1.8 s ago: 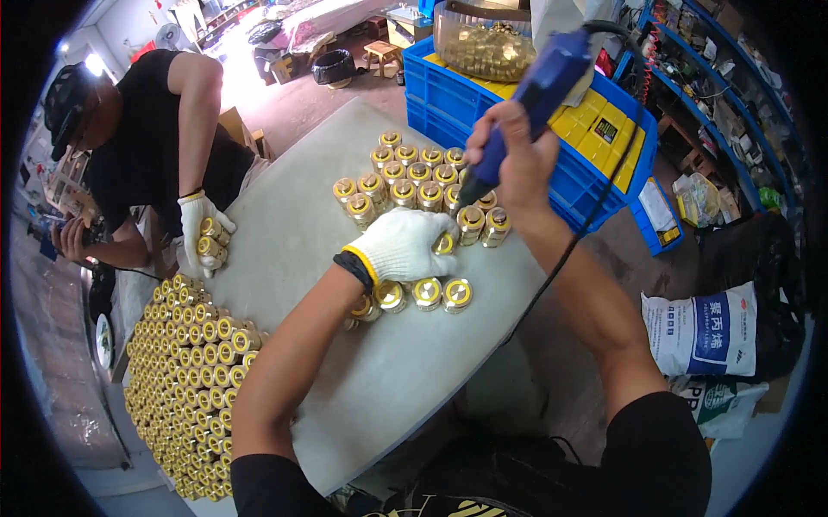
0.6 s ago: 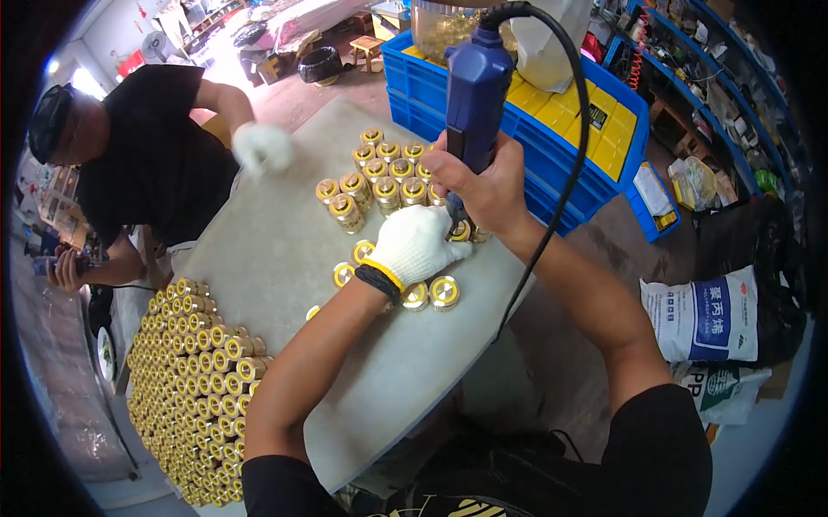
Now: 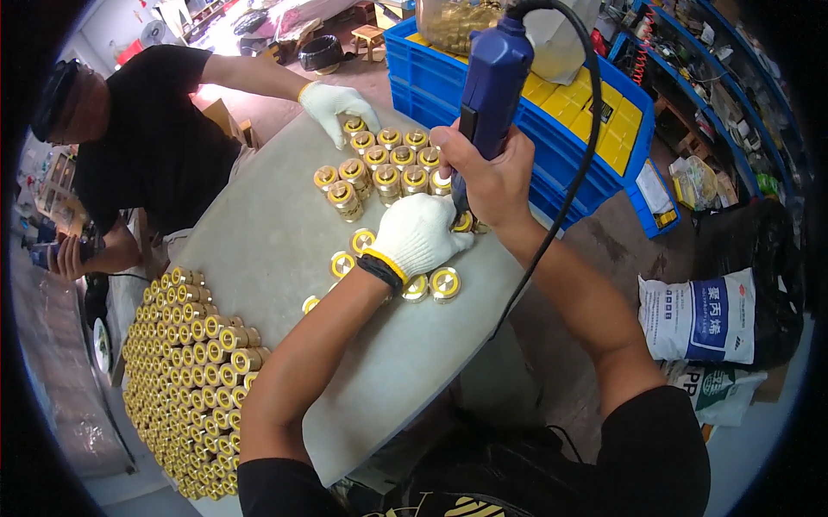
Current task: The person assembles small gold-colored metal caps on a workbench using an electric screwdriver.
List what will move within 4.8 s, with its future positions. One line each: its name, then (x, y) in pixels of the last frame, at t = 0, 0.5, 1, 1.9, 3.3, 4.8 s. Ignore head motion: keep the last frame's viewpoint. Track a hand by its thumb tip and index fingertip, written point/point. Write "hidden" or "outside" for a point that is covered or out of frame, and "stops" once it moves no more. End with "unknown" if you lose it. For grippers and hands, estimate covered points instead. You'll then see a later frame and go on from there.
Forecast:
blue electric screwdriver: (488, 110) (560, 101) (551, 104) (529, 132) (448, 63) (263, 128)
gold metal cap: (462, 222) (457, 239) hidden hidden (453, 254) (453, 254)
gold metal cap: (481, 224) (481, 224) (485, 208) (484, 227) (421, 247) (421, 247)
gold metal cap: (344, 199) (344, 199) (344, 199) (344, 199) (344, 199) (345, 221)
left hand: (465, 238)/(443, 223) (467, 251)/(448, 234) (489, 222)/(476, 196) (492, 240)/(470, 220) (465, 229)/(450, 212) (353, 237)/(350, 204)
right hand: (431, 137)/(445, 135) (541, 76)/(525, 104) (524, 89)/(522, 115) (487, 129)/(489, 133) outside/(449, 11) (234, 190)/(263, 162)

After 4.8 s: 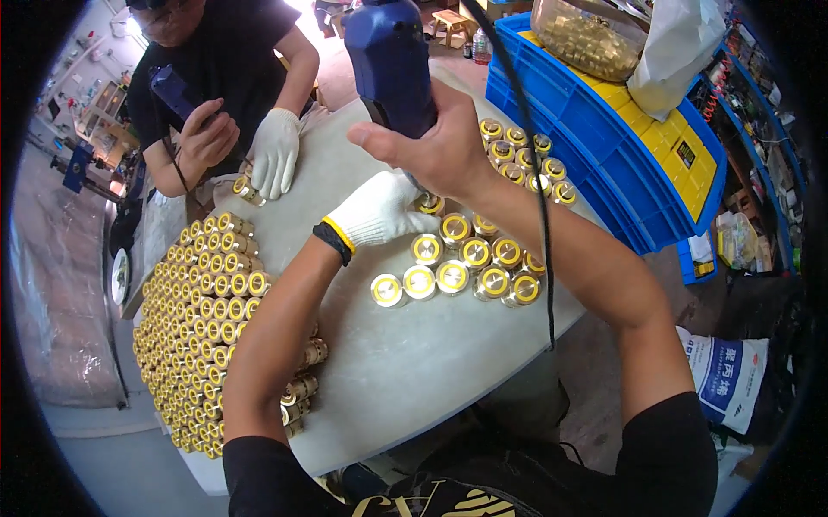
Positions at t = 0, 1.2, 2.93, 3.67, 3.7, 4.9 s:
blue electric screwdriver: (393, 84) (508, 68) (500, 68) (489, 68) (496, 61) (558, 74)
left hand: (434, 221)/(436, 187) (428, 231)/(436, 198) (482, 199)/(462, 182) (485, 193)/(475, 173) (482, 193)/(473, 173) (523, 207)/(491, 192)
right hand: (346, 142)/(380, 120) (469, 38)/(471, 61) (444, 91)/(467, 92) (450, 81)/(468, 89) (448, 80)/(467, 88) (506, 83)/(519, 91)

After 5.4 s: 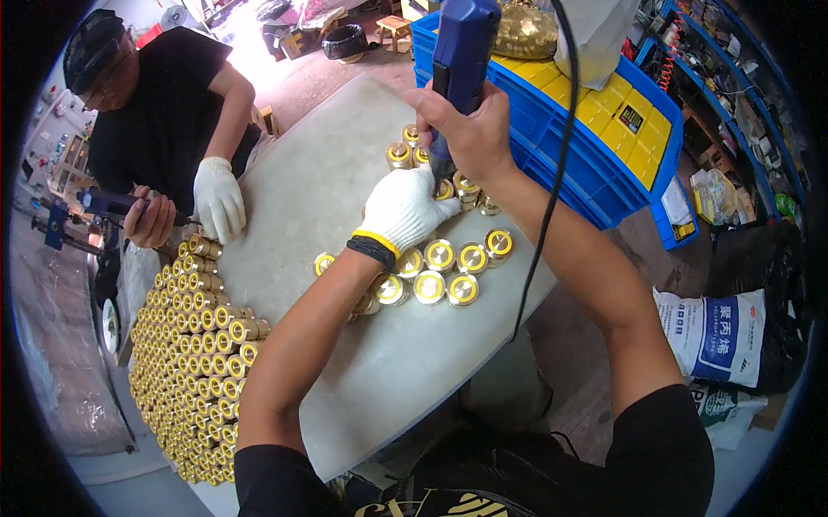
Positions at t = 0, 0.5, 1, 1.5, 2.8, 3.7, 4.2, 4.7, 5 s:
blue electric screwdriver: (459, 71) (466, 77) (529, 71) (527, 78) (506, 85) (566, 79) (565, 87) (547, 89) (545, 89)
gold metal cap: (489, 203) (489, 203) (489, 203) (489, 203) (489, 203) (501, 187) (503, 197) stops
left hand: (453, 203)/(428, 188) (453, 197)/(433, 186) (470, 201)/(445, 179) (475, 207)/(458, 176) (483, 219)/(452, 206) (502, 197)/(490, 171) (502, 213)/(485, 186) (505, 222)/(483, 199) (512, 217)/(482, 200)
right hand: (405, 100)/(421, 100) (412, 91)/(425, 101) (482, 62)/(488, 84) (484, 72)/(487, 88) (455, 105)/(467, 113) (532, 62)/(532, 85) (529, 80)/(525, 91) (501, 115)/(500, 111) (493, 119)/(497, 119)

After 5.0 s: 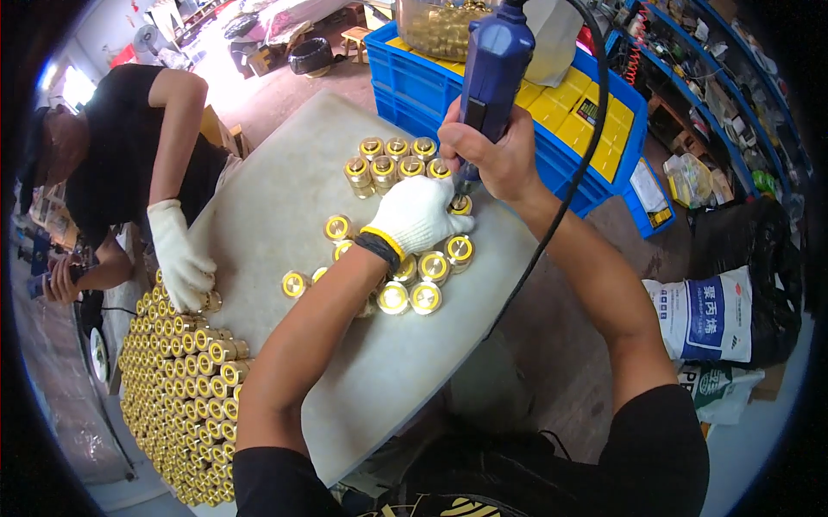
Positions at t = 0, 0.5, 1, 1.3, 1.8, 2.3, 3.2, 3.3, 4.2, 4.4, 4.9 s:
blue electric screwdriver: (489, 93) (480, 96) (485, 90) (544, 85) (445, 42) (397, 58) (359, 69) (365, 68) (445, 49) (446, 55) (430, 63)
gold metal cap: (459, 206) (460, 206) (461, 206) (458, 208) (445, 230) stops
gold metal cap: (382, 172) (382, 172) (382, 172) (382, 172) (382, 175) (383, 178) (381, 185) (384, 184) (379, 202) (372, 218) hidden
left hand: (473, 223)/(442, 207) (469, 223)/(445, 208) (465, 218)/(448, 204) (467, 224)/(452, 207) (403, 176)/(381, 157) (391, 190)/(370, 168) (394, 199)/(373, 184) (394, 198)/(373, 186) (383, 207)/(383, 193) (393, 185)/(375, 171) (425, 197)/(408, 165)
right hand: (437, 129)/(444, 129) (432, 128)/(440, 124) (427, 112)/(442, 126) (519, 55)/(510, 88) (416, 25)/(416, 44) (353, 64)/(371, 72) (317, 106)/(334, 107) (323, 104)/(338, 107) (405, 29)/(410, 55) (407, 43)/(417, 66) (390, 64)/(405, 83)

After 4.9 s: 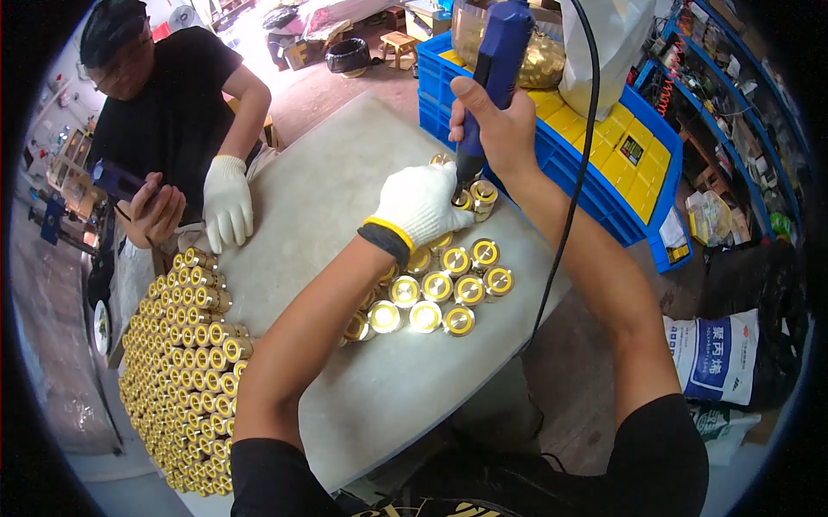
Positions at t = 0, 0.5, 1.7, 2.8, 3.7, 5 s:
blue electric screwdriver: (492, 84) (480, 88) (556, 93) (517, 95) (512, 88) (443, 60)
gold metal cap: (462, 200) (461, 201) hidden hidden hidden (461, 226)
gold metal cap: (483, 198) (483, 198) (486, 192) (492, 206) (490, 205) (491, 231)
left hand: (464, 217)/(450, 182) (470, 215)/(442, 205) (495, 204)/(468, 181) (500, 222)/(477, 203) (492, 219)/(478, 203) (449, 191)/(432, 173)
right hand: (452, 80)/(462, 100) (432, 114)/(446, 114) (522, 73)/(521, 98) (466, 126)/(481, 126) (468, 103)/(482, 118) (400, 79)/(415, 91)

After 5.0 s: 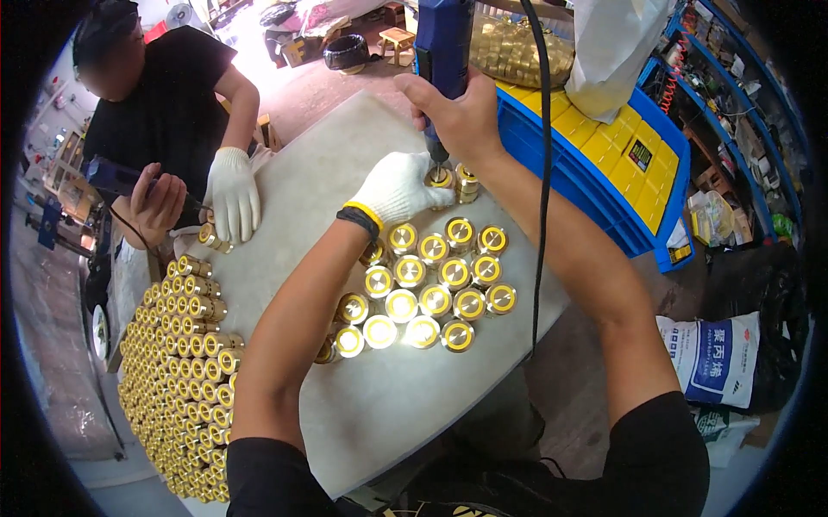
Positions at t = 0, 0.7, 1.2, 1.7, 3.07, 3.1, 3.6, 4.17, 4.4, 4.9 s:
blue electric screwdriver: (442, 58) (447, 66) (525, 52) (509, 67) (486, 66) (499, 70) (693, 176) (644, 154) (636, 144) (636, 144)
gold metal cap: (440, 178) (442, 178) (423, 201) (423, 221) hidden hidden hidden hidden hidden hidden
gold metal cap: (467, 182) (467, 182) (467, 182) (471, 176) (472, 183) (472, 182) (448, 217) (446, 225) stops
left hand: (449, 196)/(431, 177) (451, 193)/(432, 174) (439, 217)/(439, 184) (478, 194)/(469, 171) (478, 196)/(467, 173) (476, 200)/(466, 176) (471, 203)/(452, 203) (353, 361)/(287, 269) (361, 355)/(301, 273) (351, 351)/(325, 290)
right hand: (395, 80)/(411, 92) (401, 80)/(417, 88) (489, 30)/(490, 69) (470, 54)/(477, 80) (451, 79)/(473, 85) (459, 76)/(481, 80) (681, 162)/(691, 136) (657, 164)/(644, 131) (671, 168)/(669, 135) (666, 149)/(668, 140)

